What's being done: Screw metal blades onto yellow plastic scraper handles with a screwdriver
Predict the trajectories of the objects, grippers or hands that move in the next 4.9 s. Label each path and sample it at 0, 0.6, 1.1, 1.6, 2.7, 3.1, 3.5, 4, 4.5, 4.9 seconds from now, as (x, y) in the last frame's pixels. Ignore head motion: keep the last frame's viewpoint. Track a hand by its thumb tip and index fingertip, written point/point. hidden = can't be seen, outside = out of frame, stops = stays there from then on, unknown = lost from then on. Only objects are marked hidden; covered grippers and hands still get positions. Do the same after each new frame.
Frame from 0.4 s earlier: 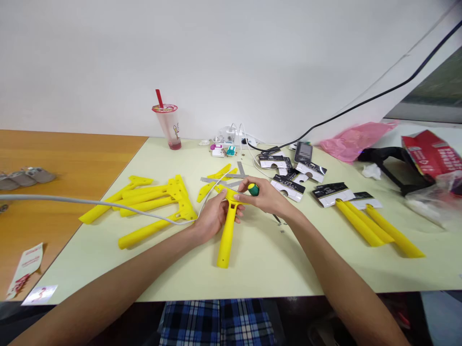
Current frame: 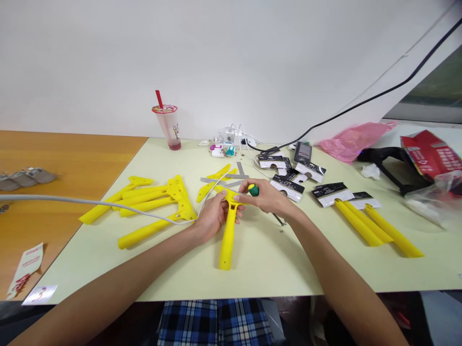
green and yellow screwdriver: (256, 192) (257, 190) (258, 190) (259, 189) (261, 192) (262, 193) (262, 192) (262, 192) (300, 170) (308, 177)
left hand: (226, 191)/(238, 198) (228, 192)/(239, 197) (235, 195)/(240, 199) (238, 197)/(240, 198) (241, 197)/(241, 202) (245, 200)/(243, 206) (243, 199)/(243, 207) (242, 197)/(242, 207) (235, 194)/(237, 207) (240, 194)/(236, 204)
right hand: (231, 199)/(242, 197) (234, 190)/(239, 195) (235, 190)/(239, 195) (236, 191)/(241, 194) (242, 193)/(243, 197) (243, 194)/(244, 199) (244, 195)/(244, 200) (243, 195)/(244, 200) (282, 164)/(283, 161) (296, 177)/(305, 170)

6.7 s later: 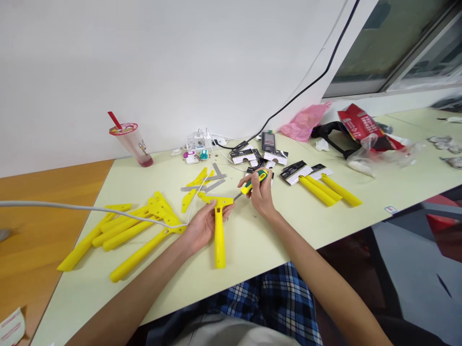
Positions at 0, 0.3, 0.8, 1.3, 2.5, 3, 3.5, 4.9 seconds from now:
yellow plastic scraper with metal blade: (219, 228) (219, 228) (219, 228) (219, 227) (213, 243) (239, 255) (238, 249) (201, 221)
green and yellow screwdriver: (250, 185) (254, 182) (262, 180) (260, 172) (259, 241) (284, 257) (287, 260) (246, 176)
left hand: (219, 200)/(225, 196) (218, 201)/(224, 199) (217, 201)/(220, 202) (218, 200)/(220, 202) (247, 232)/(240, 238) (245, 287)/(272, 254) (231, 282)/(261, 268) (210, 204)/(203, 200)
right hand: (255, 171)/(255, 175) (261, 167)/(262, 172) (266, 163)/(270, 171) (264, 161)/(269, 170) (256, 229)/(243, 229) (280, 239)/(260, 242) (285, 238)/(259, 242) (240, 159)/(241, 162)

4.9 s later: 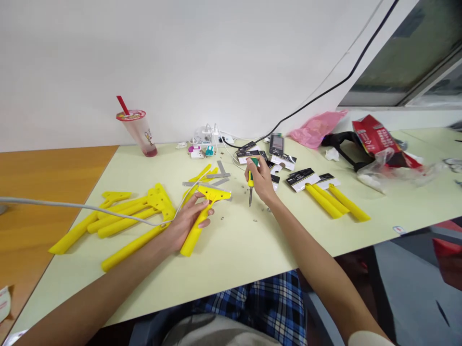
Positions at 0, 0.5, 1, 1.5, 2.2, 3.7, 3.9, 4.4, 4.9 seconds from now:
green and yellow screwdriver: (251, 178) (248, 190) (252, 187) (245, 173) (226, 171) (230, 175) stops
left hand: (211, 202)/(204, 197) (214, 204)/(208, 200) (215, 205)/(208, 201) (215, 205)/(211, 202) (214, 206)/(210, 203) (217, 208)/(212, 205) stops
right hand: (248, 159)/(248, 162) (235, 180)/(239, 182) (242, 174)/(243, 177) (248, 150)/(250, 154) (226, 153)/(231, 154) (232, 156)/(236, 158) stops

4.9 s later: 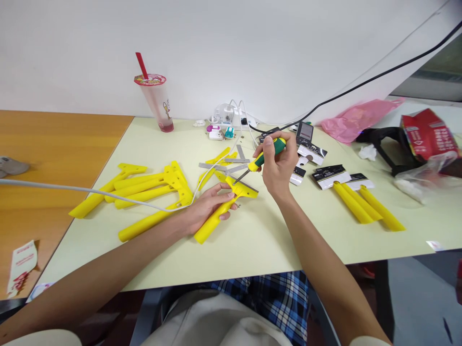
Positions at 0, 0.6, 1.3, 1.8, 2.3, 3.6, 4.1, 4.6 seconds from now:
green and yellow screwdriver: (260, 160) (258, 168) (252, 166) (245, 164) stops
right hand: (269, 138)/(269, 142) (256, 157)/(263, 150) (243, 172)/(246, 147) (240, 174)/(244, 142) (241, 170)/(246, 139) (238, 177)/(255, 141) (244, 174)/(255, 139) (240, 175)/(252, 140)

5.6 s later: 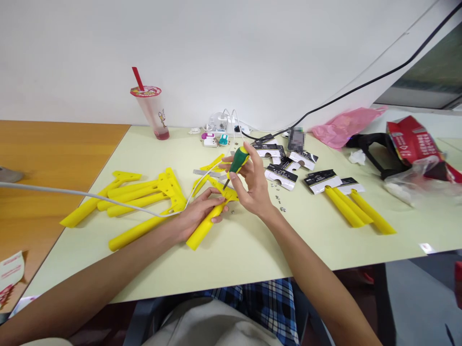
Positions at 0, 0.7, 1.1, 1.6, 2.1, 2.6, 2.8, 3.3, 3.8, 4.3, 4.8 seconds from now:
green and yellow screwdriver: (237, 163) (236, 164) (236, 166) (235, 167) (234, 168) (250, 174) (248, 183) (238, 188) (267, 169) stops
right hand: (231, 178)/(242, 143) (229, 180)/(241, 146) (230, 179)/(240, 146) (229, 181)/(238, 148) (225, 182)/(237, 151) (240, 187)/(262, 153) (239, 195)/(254, 167) (232, 200)/(241, 174) (259, 179)/(284, 151) (264, 176)/(288, 149) (258, 179)/(284, 150)

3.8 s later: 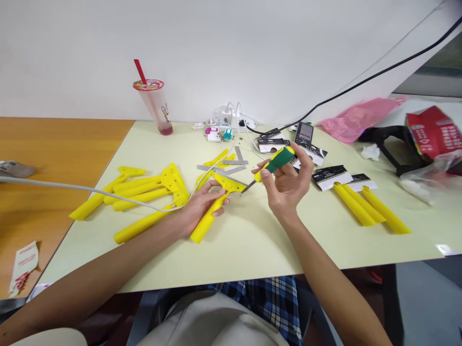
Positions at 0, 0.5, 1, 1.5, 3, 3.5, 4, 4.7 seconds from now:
green and yellow screwdriver: (272, 164) (273, 163) (271, 163) (269, 162) (270, 162) (263, 169) (264, 168) (264, 165)
right hand: (263, 174)/(291, 145) (269, 172)/(295, 142) (262, 174)/(290, 144) (260, 176)/(286, 144) (262, 169)/(288, 141) (251, 185)/(275, 153) (252, 185)/(277, 151) (255, 181)/(276, 148)

